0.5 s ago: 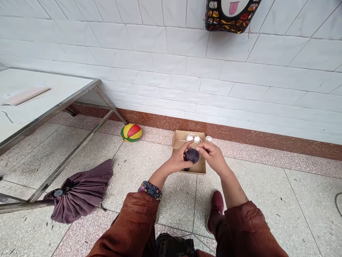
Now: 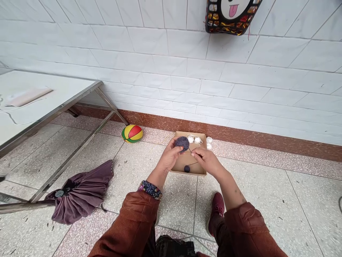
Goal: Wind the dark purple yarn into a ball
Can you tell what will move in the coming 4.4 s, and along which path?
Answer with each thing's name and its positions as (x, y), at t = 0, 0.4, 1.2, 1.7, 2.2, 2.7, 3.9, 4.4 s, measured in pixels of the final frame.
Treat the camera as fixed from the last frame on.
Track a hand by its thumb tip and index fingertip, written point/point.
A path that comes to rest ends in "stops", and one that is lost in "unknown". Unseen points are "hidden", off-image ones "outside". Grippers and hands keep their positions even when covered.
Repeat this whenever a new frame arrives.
large dark purple yarn ball: (182, 144) (186, 149) (180, 144) (197, 163) (182, 145) (197, 163) (192, 158) (183, 148)
left hand: (184, 148)/(183, 138) (188, 156)/(189, 143) (182, 147)/(180, 140) (194, 171)/(200, 146) (183, 147)/(182, 142) (194, 170)/(200, 146) (190, 166)/(197, 145) (185, 151)/(186, 142)
right hand: (193, 154)/(191, 157) (194, 155)/(192, 158) (190, 160)/(188, 163) (201, 146)/(200, 149) (191, 158)/(189, 162) (199, 147)/(198, 150) (196, 149)/(195, 152) (193, 157)/(192, 160)

